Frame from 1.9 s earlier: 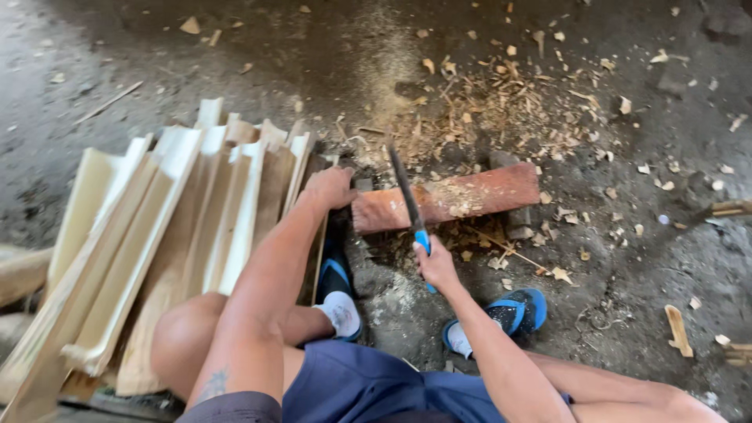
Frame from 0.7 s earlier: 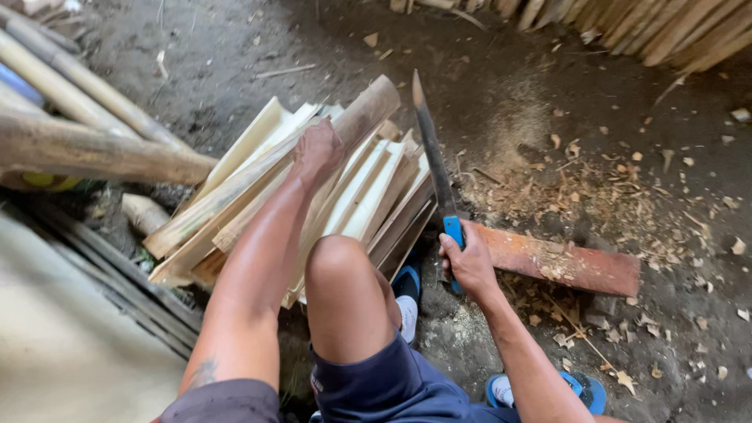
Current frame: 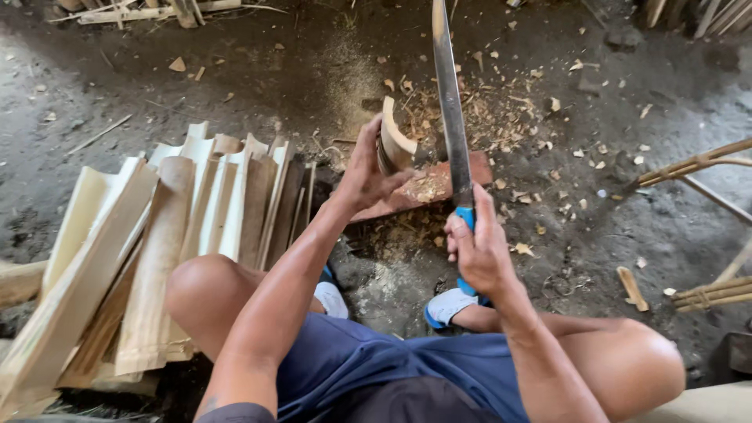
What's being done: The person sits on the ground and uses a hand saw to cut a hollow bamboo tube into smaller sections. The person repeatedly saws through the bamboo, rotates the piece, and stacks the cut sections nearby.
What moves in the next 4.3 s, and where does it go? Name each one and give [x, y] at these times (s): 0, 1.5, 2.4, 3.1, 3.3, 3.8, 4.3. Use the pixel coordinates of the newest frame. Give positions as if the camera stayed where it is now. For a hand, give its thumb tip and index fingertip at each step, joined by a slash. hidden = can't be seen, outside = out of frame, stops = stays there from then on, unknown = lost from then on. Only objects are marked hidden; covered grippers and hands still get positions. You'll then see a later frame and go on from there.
machete with blue handle: [454, 129] [410, 107] [401, 113] [405, 166] [403, 190] [379, 212] [390, 194]
split bamboo half-tube: [394, 147] [413, 184] [406, 180] [380, 158] [373, 172] [339, 160] [362, 148]
left hand: [413, 175]/[381, 111] [414, 209]/[395, 146] [416, 209]/[384, 139] [359, 65]/[331, 93] [360, 108]/[342, 118] [300, 99]/[312, 84] [350, 90]/[335, 51]
right hand: [453, 218]/[464, 181] [435, 221]/[447, 212] [444, 213]/[458, 205] [427, 190]/[435, 188] [421, 210]/[425, 202] [384, 238]/[402, 240] [401, 223]/[404, 211]

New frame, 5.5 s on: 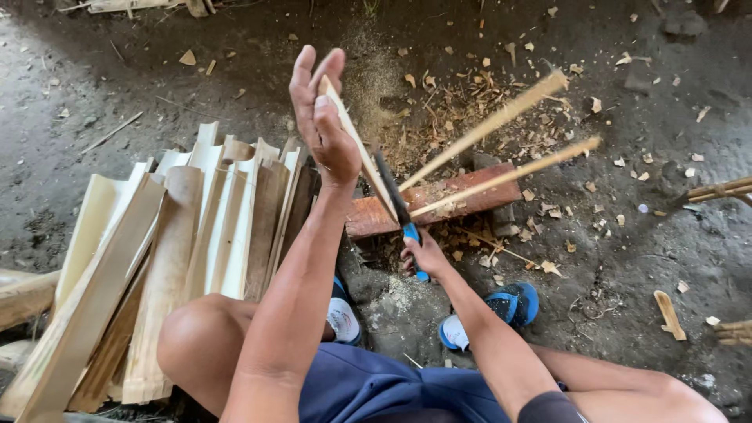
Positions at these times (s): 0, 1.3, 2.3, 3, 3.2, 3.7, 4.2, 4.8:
machete with blue handle: [397, 206] [428, 140] [450, 192] [371, 159] [407, 205] [391, 197] [384, 187] [391, 212]
split bamboo half-tube: [360, 150] [368, 154] [348, 167] [350, 189] [350, 191] [349, 179] [359, 195] [362, 182]
left hand: [324, 94]/[306, 46] [334, 96]/[317, 54] [327, 113]/[296, 85] [332, 165]/[333, 145] [321, 164]/[324, 143] [311, 144]/[317, 126] [375, 165]/[328, 156] [365, 141]/[327, 150]
right hand: [406, 235]/[404, 233] [415, 218]/[421, 216] [456, 232]/[466, 237] [419, 259]/[420, 270] [421, 247]/[423, 254] [401, 238]/[399, 251] [408, 244]/[404, 261] [399, 249]/[400, 256]

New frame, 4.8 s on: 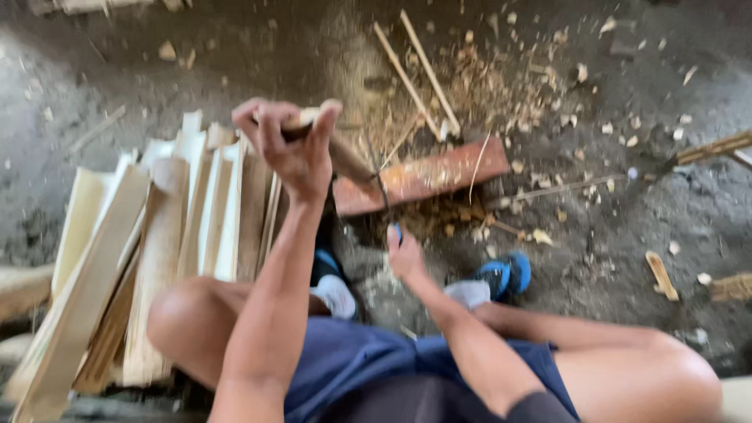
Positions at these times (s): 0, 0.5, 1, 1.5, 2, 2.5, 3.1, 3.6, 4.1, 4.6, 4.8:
machete with blue handle: [382, 188] [376, 179] [415, 192] [415, 198] [418, 200] [402, 190] [379, 184] [405, 204] [381, 183] [378, 167] [408, 187]
split bamboo half-tube: [337, 150] [332, 161] [318, 145] [382, 111] [362, 132] [334, 156] [316, 160] [317, 163] [329, 160] [331, 170] [326, 166]
left hand: [335, 107]/[299, 120] [331, 142]/[295, 140] [370, 169]/[326, 135] [362, 149]/[353, 122] [386, 176]/[353, 148] [353, 138]/[266, 121] [326, 140]/[269, 114] [319, 141]/[262, 104] [297, 140]/[310, 121] [310, 153]/[329, 137] [300, 152]/[316, 136]
right hand: [392, 224]/[394, 232] [399, 227]/[405, 241] [424, 221]/[421, 243] [427, 219]/[423, 238] [427, 229]/[424, 242] [413, 225]/[415, 234] [406, 224]/[413, 238] [422, 232]/[427, 243] [398, 222]/[403, 233] [411, 229]/[417, 238] [423, 223]/[428, 233]

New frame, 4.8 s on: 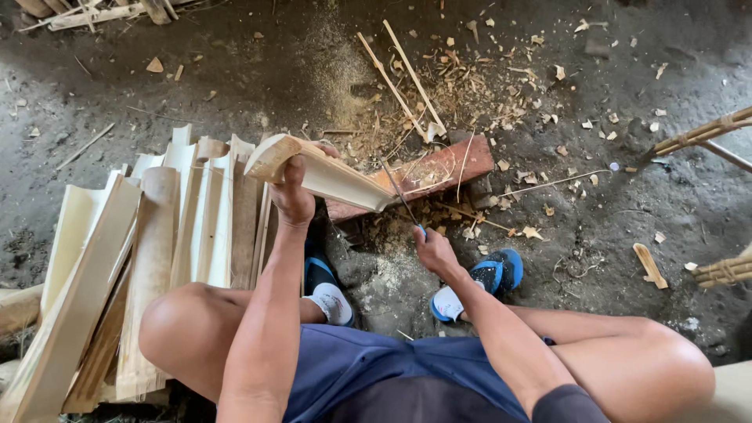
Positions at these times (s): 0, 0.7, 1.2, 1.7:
machete with blue handle: [401, 196] [413, 203] [415, 190] [382, 138]
split bamboo half-tube: [323, 175] [326, 150] [359, 254] [359, 280]
left hand: [299, 162]/[313, 147] [344, 157]/[319, 124] [362, 178]/[385, 198] [369, 205]/[388, 222]
right hand: [416, 231]/[421, 241] [415, 232]/[420, 241] [423, 234]/[430, 227] [401, 202]/[409, 191]

